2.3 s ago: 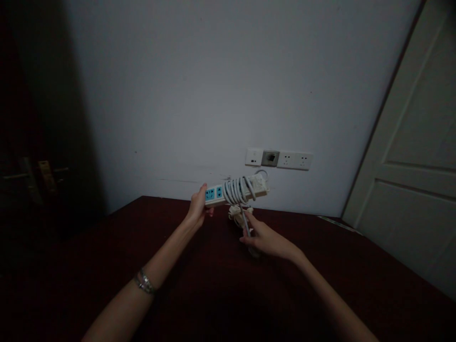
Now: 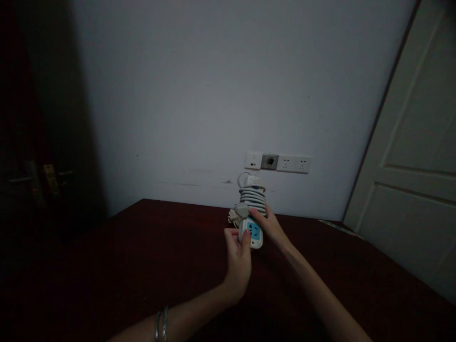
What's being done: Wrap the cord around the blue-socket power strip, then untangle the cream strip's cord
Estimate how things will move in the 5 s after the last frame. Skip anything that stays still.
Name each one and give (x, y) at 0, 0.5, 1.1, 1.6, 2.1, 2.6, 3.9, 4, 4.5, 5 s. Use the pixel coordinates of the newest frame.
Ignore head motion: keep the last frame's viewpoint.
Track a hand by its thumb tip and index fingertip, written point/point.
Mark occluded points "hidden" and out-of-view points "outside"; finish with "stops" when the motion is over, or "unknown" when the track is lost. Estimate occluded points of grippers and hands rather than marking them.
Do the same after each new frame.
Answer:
white power strip with blue sockets and grey cord: (252, 211) (262, 208) (234, 227) (228, 228) (225, 222) (226, 224) (234, 232) (232, 231) (234, 224) (221, 226)
left hand: (248, 229)/(242, 235) (230, 202)/(233, 211) (224, 200)/(239, 204) (220, 200)/(231, 208) (217, 196)/(229, 204) (222, 193)/(235, 203) (234, 200)/(240, 209) (234, 199)/(239, 210) (227, 194)/(240, 199) (228, 193)/(235, 204)
right hand: (250, 207)/(255, 196) (260, 210)/(261, 199) (229, 234)/(239, 204) (230, 234)/(233, 230) (227, 248)/(228, 234) (271, 197)/(266, 204) (232, 258)/(238, 246) (226, 258)/(232, 246) (255, 217)/(256, 215) (239, 233)/(238, 228)

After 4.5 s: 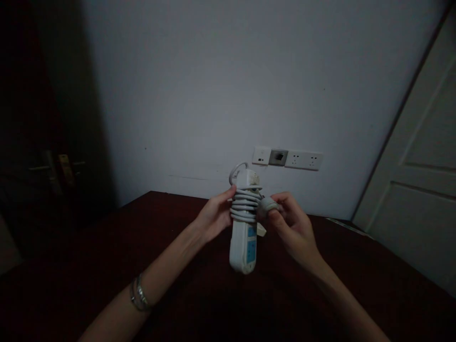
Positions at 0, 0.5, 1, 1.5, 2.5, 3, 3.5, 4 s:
white power strip with blue sockets and grey cord: (245, 217) (232, 218) (225, 213) (228, 212) (234, 210) stops
left hand: (238, 187)/(251, 192) (239, 186)/(246, 197) (237, 183)/(233, 187) (242, 184)/(229, 180) (239, 191)/(238, 182) (239, 202)/(242, 181) (243, 207)/(241, 175) (248, 222)/(238, 171)
right hand: (269, 210)/(269, 209) (251, 226)/(250, 221) (244, 236)/(238, 230) (245, 234)/(243, 233) (254, 223)/(250, 215) (263, 221)/(253, 211) (265, 226)/(250, 217) (264, 231)/(251, 230)

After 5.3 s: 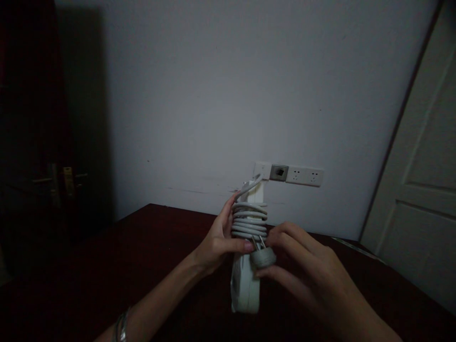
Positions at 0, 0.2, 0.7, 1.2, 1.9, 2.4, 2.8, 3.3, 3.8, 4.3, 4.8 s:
white power strip with blue sockets and grey cord: (249, 239) (248, 239) (243, 230) (245, 231) (252, 247) (251, 251) (253, 248) (254, 252) (247, 229) (247, 230) (252, 232)
left hand: (255, 251)/(244, 194) (252, 246)/(243, 194) (250, 241)/(228, 183) (250, 250)/(230, 184) (253, 301)/(242, 193) (257, 302)/(241, 194) (257, 307)/(240, 194) (265, 306)/(250, 204) (265, 261)/(229, 196) (255, 254)/(232, 197) (262, 255)/(240, 202)
right hand: (261, 267)/(263, 257) (256, 260)/(262, 251) (256, 261)/(260, 247) (256, 257)/(264, 249) (247, 292)/(274, 263) (258, 282)/(283, 202) (267, 275)/(267, 214) (267, 274)/(270, 216) (268, 257)/(269, 239) (262, 249)/(265, 243) (264, 245)/(269, 245)

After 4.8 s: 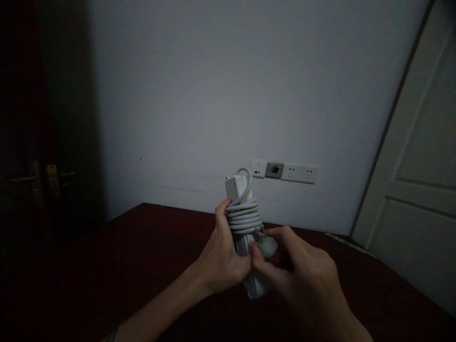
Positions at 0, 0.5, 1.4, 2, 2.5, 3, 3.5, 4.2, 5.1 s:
white power strip with blue sockets and grey cord: (247, 231) (245, 231) (259, 254) (257, 261) (257, 261) (258, 258) (248, 249) (230, 244) (253, 268)
left hand: (257, 255)/(234, 200) (258, 257)/(228, 198) (263, 301)/(245, 215) (255, 298)/(251, 223) (252, 291)/(250, 224) (248, 267)/(249, 222) (246, 263)/(249, 210) (221, 219)/(254, 238) (234, 248)/(263, 271)
right hand: (258, 245)/(264, 245) (261, 265)/(264, 235) (270, 294)/(263, 227) (259, 290)/(257, 221) (257, 289)/(256, 224) (254, 275)/(255, 216) (254, 261)/(257, 217) (283, 222)/(276, 211) (276, 219)/(278, 231)

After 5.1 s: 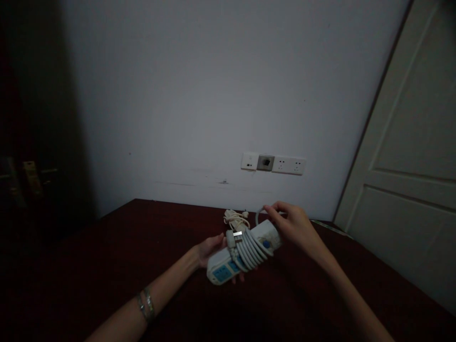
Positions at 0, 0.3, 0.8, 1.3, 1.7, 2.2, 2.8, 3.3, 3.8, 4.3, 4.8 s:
white power strip with blue sockets and grey cord: (244, 253) (253, 250) (237, 223) (225, 214) (232, 216) (277, 208) (312, 233) (313, 233) (311, 233) (313, 240) (313, 240)
left hand: (226, 236)/(253, 255) (242, 272)/(249, 256) (240, 234)/(241, 231) (235, 223)/(235, 221) (239, 228)/(238, 224) (224, 217)/(226, 219) (208, 220)/(210, 220) (208, 223)/(211, 222) (211, 226)/(212, 224) (210, 230)/(212, 227) (212, 233)/(214, 231)
right hand: (265, 207)/(267, 219) (270, 205)/(272, 217) (271, 207)/(270, 207) (227, 242)/(236, 218) (231, 239)/(237, 227) (276, 225)/(281, 221) (312, 242)/(320, 247) (311, 243)/(325, 246) (308, 246)/(325, 246) (270, 224)/(274, 218) (238, 226)/(246, 223)

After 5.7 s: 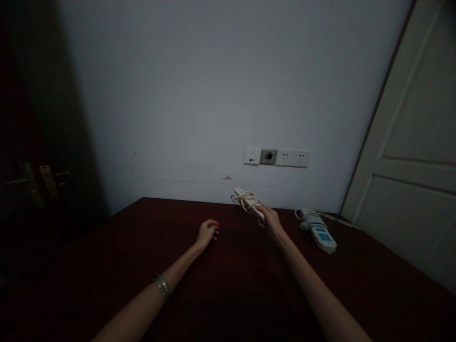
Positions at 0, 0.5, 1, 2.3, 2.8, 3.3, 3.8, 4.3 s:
cream power strip with cream cord: (250, 204) (235, 202) (227, 225) (222, 252) (227, 253) (240, 237) (236, 235) (234, 234)
left hand: (216, 227)/(218, 225) (205, 194)/(220, 199) (217, 199)/(219, 202) (230, 205)/(235, 204) (232, 207)/(236, 209) (235, 210)/(232, 202) (238, 223)/(239, 210) (232, 211)/(233, 210)
right hand: (256, 206)/(256, 208) (250, 218)/(249, 199) (244, 222)/(240, 200) (243, 205)/(231, 204) (238, 208)/(230, 208) (248, 198)/(245, 200) (250, 198)/(250, 201) (237, 215)/(241, 198)

